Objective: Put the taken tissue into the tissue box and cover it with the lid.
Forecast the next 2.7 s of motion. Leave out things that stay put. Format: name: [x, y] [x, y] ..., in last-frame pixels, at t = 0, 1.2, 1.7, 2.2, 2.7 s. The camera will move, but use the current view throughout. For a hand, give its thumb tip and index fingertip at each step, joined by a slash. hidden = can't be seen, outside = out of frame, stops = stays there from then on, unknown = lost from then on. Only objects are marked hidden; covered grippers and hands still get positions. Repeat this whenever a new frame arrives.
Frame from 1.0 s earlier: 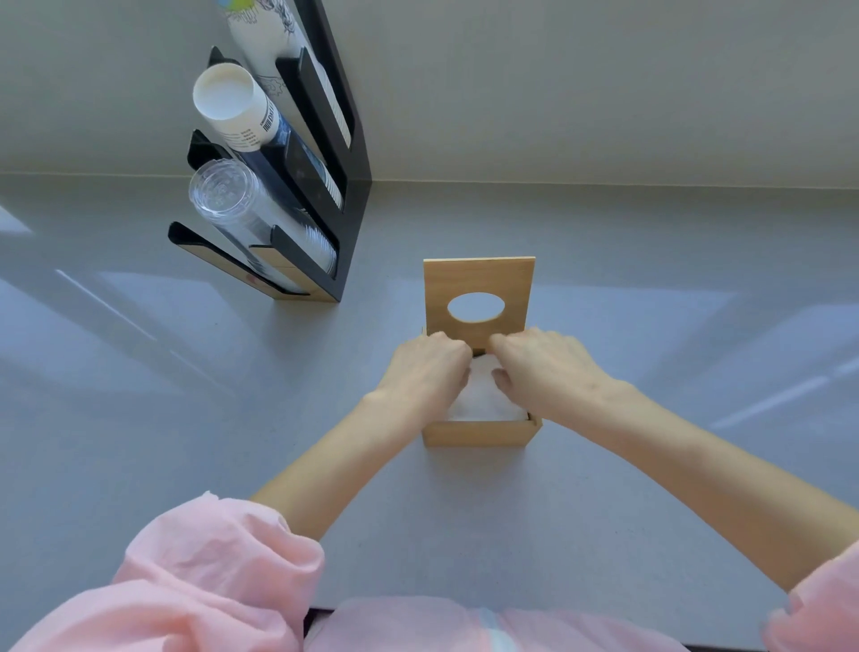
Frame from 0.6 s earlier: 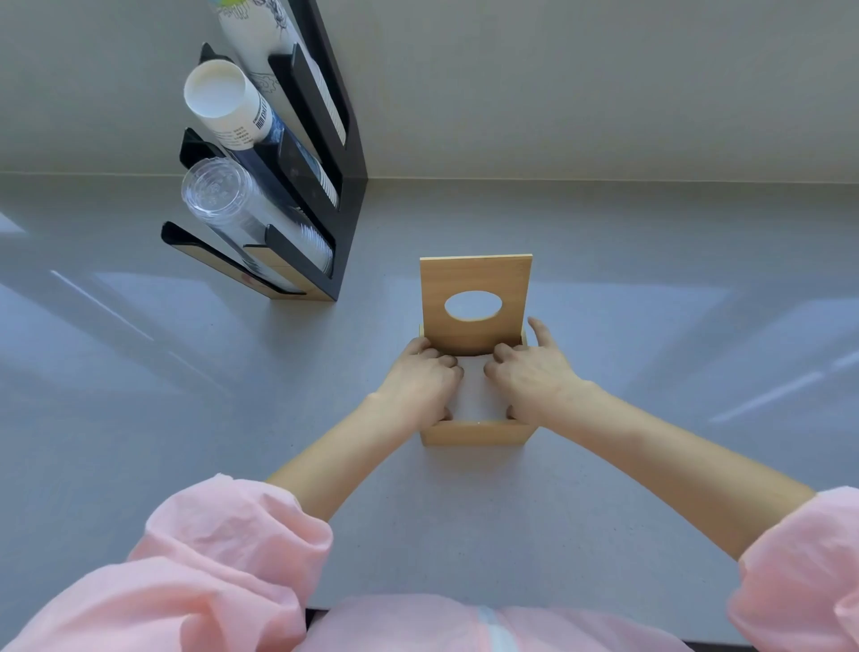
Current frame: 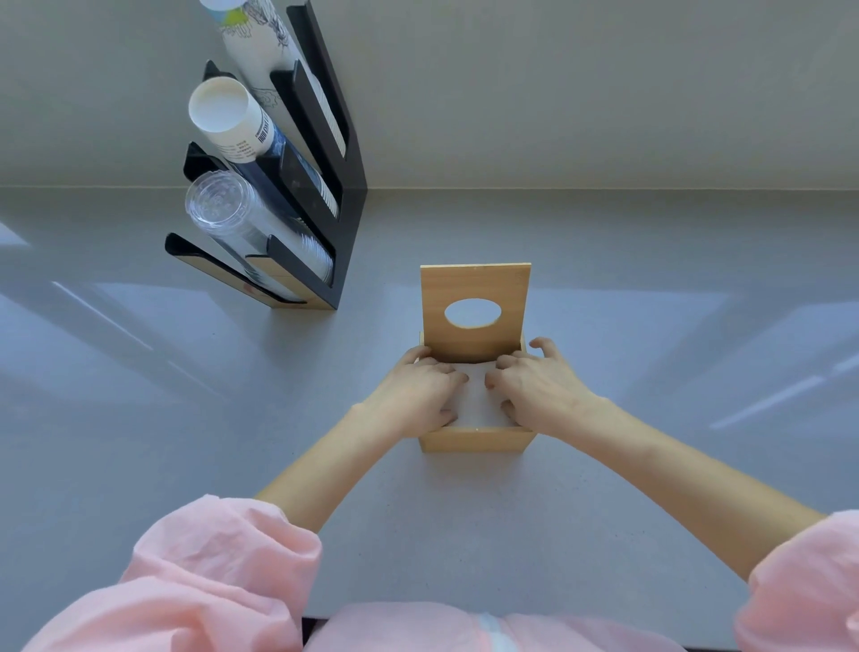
wooden tissue box lid with oval hole: [474, 312] [475, 332] [474, 379] stops
left hand: [453, 399]/[464, 370] [435, 322]/[435, 315] [430, 419]/[443, 408] [425, 424]/[442, 411] [419, 412]/[439, 399]
right hand: [508, 385]/[491, 378] [531, 315]/[525, 316] [538, 415]/[516, 411] [533, 426]/[514, 420] [528, 414]/[507, 409]

